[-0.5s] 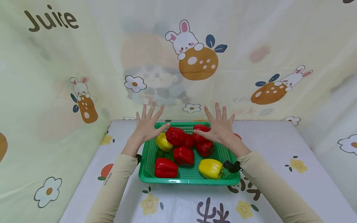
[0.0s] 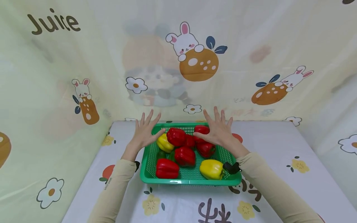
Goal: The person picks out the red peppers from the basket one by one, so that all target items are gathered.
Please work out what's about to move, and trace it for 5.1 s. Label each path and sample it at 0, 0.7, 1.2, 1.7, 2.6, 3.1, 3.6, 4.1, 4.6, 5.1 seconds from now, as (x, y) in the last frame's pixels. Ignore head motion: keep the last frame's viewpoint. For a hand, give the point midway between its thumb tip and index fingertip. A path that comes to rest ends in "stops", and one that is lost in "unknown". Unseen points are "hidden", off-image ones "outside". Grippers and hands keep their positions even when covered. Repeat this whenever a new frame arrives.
red bell pepper: (201, 132) (201, 132) (201, 132) (201, 132) (201, 132) (201, 132) (208, 128) (232, 117) (244, 123) (250, 127)

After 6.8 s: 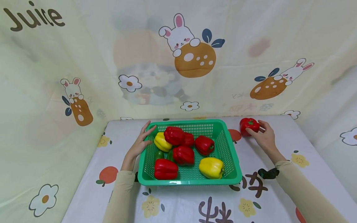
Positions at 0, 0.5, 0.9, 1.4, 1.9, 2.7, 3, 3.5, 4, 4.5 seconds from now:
right hand: (257, 123) (257, 121) (256, 119) (244, 120) (228, 125) (211, 135) (211, 137) (211, 142) (211, 144) (211, 140)

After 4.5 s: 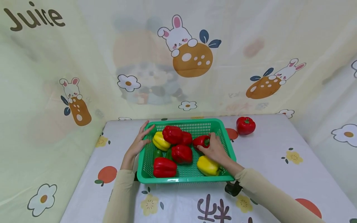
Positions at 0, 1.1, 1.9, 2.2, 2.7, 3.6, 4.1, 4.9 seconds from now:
red bell pepper: (201, 142) (203, 142) (213, 131) (219, 129) (236, 123) (250, 134) (250, 138) (250, 140)
right hand: (209, 138) (207, 137) (217, 128) (224, 126) (241, 119) (254, 131) (253, 135) (253, 137)

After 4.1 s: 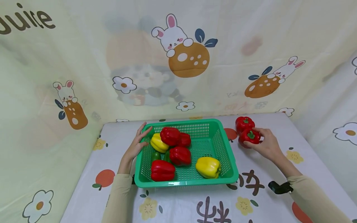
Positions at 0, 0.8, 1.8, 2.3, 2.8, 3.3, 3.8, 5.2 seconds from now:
right hand: (253, 135) (252, 137) (250, 138) (250, 136) (248, 132) (233, 135) (217, 140) (159, 165)

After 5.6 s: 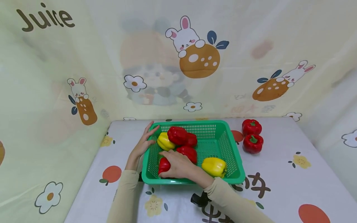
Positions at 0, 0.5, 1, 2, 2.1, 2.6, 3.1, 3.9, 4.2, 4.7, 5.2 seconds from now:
red bell pepper: (166, 166) (168, 163) (182, 154) (212, 142) (216, 140) (240, 139) (254, 147) (258, 158) (260, 158) stops
right hand: (166, 162) (170, 155) (186, 146) (217, 136) (222, 135) (245, 135) (259, 143) (261, 154) (263, 154) (264, 153) (265, 151)

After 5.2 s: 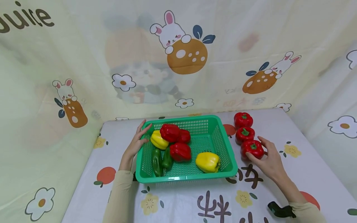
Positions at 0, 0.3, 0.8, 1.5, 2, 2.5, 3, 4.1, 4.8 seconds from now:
red bell pepper: (180, 152) (180, 152) (180, 152) (180, 152) (180, 152) (181, 154) (181, 150) (185, 140) (208, 135)
right hand: (256, 144) (253, 138) (233, 134) (189, 146) (187, 150) (189, 154) (188, 149) (190, 135) (210, 131)

